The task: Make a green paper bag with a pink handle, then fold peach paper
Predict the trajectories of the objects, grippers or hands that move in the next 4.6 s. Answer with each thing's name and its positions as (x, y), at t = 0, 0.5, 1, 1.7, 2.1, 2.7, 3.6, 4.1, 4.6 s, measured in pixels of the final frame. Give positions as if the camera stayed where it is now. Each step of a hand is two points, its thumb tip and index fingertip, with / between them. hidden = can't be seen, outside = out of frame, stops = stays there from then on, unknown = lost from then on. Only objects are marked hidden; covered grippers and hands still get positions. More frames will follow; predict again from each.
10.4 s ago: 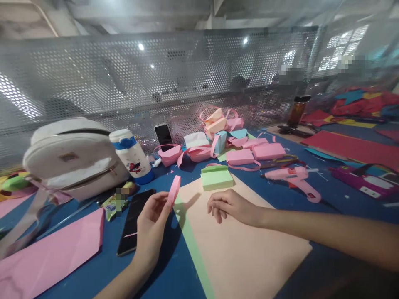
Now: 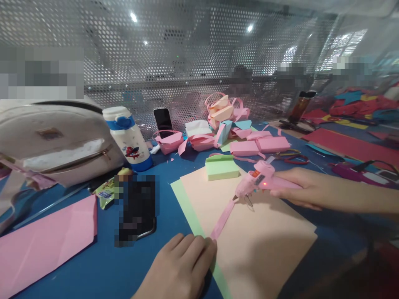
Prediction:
pink paper strip: (222, 221) (223, 222) (223, 223) (222, 224) (221, 226) (218, 230) (214, 237) (218, 231) (220, 225)
pink hot glue gun: (261, 178) (260, 175) (259, 178) (255, 183) (254, 187) (247, 199) (238, 210) (245, 199) (251, 189)
right hand: (267, 192)/(285, 203) (266, 189)/(293, 199) (266, 194)/(292, 202) (263, 198)/(281, 207) (265, 205)/(282, 213) (259, 221)/(266, 222) (250, 236)/(245, 230) unknown

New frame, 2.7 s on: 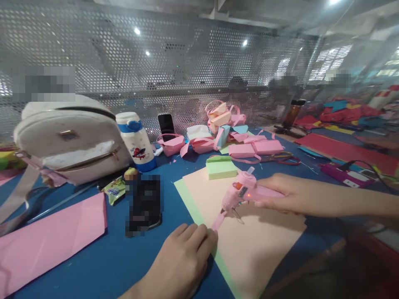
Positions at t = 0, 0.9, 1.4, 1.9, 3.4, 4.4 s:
pink paper strip: (219, 220) (215, 226) (218, 220) (221, 216) (222, 213) (223, 212)
pink hot glue gun: (243, 190) (236, 199) (242, 190) (247, 183) (251, 176) (252, 177)
right hand: (253, 205)/(260, 209) (245, 216)/(242, 217) unknown

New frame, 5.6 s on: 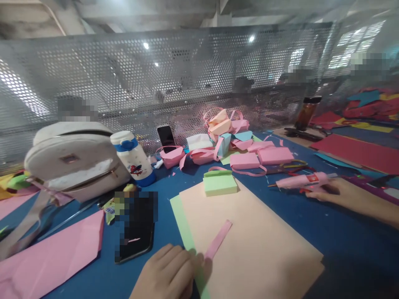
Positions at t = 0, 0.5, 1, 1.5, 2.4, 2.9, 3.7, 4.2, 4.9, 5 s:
pink paper strip: (218, 239) (220, 238) (219, 236) (212, 237) (225, 222) (241, 188) (214, 204) (213, 203) stops
green paper bag: (220, 183) (220, 183) (220, 183) (220, 183) (220, 183) (221, 182) (210, 199) stops
left hand: (192, 264)/(199, 265) (201, 257)/(206, 256) (202, 251)/(204, 254) (198, 240)/(201, 246) (193, 218)/(201, 212) (223, 180)/(222, 175) (211, 197)/(211, 193) stops

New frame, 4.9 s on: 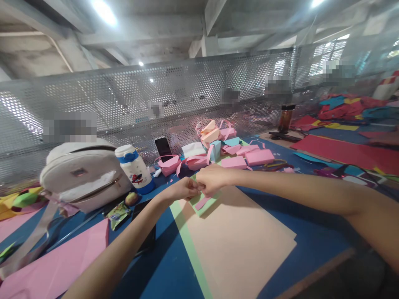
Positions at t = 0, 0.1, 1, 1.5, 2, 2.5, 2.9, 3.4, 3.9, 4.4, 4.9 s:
pink paper strip: (203, 201) (203, 201) (200, 201) (199, 197) (197, 200) (203, 206) (203, 206) (207, 214) (212, 218) (208, 214) (208, 211)
green paper bag: (203, 200) (203, 200) (199, 196) (195, 196) (190, 200) (195, 204) (195, 204) (199, 204) (203, 207) (203, 201) (203, 201)
left hand: (204, 194)/(204, 194) (204, 194)/(204, 194) (199, 190)/(198, 194) (197, 198)/(193, 196) (194, 201)/(191, 201) (198, 208)/(196, 205) (197, 207)/(197, 204) (195, 209)/(204, 208) (202, 220)/(208, 208) (197, 214)/(202, 204) (194, 214)/(200, 201)
right hand: (209, 193)/(206, 192) (208, 193)/(206, 192) (201, 186)/(202, 187) (213, 216)/(199, 207) (214, 222)/(200, 216) (214, 216)/(201, 197) (215, 214)/(202, 194) (211, 209)/(203, 199) (206, 218)/(212, 209) (213, 207)/(215, 205) (216, 205)/(218, 203)

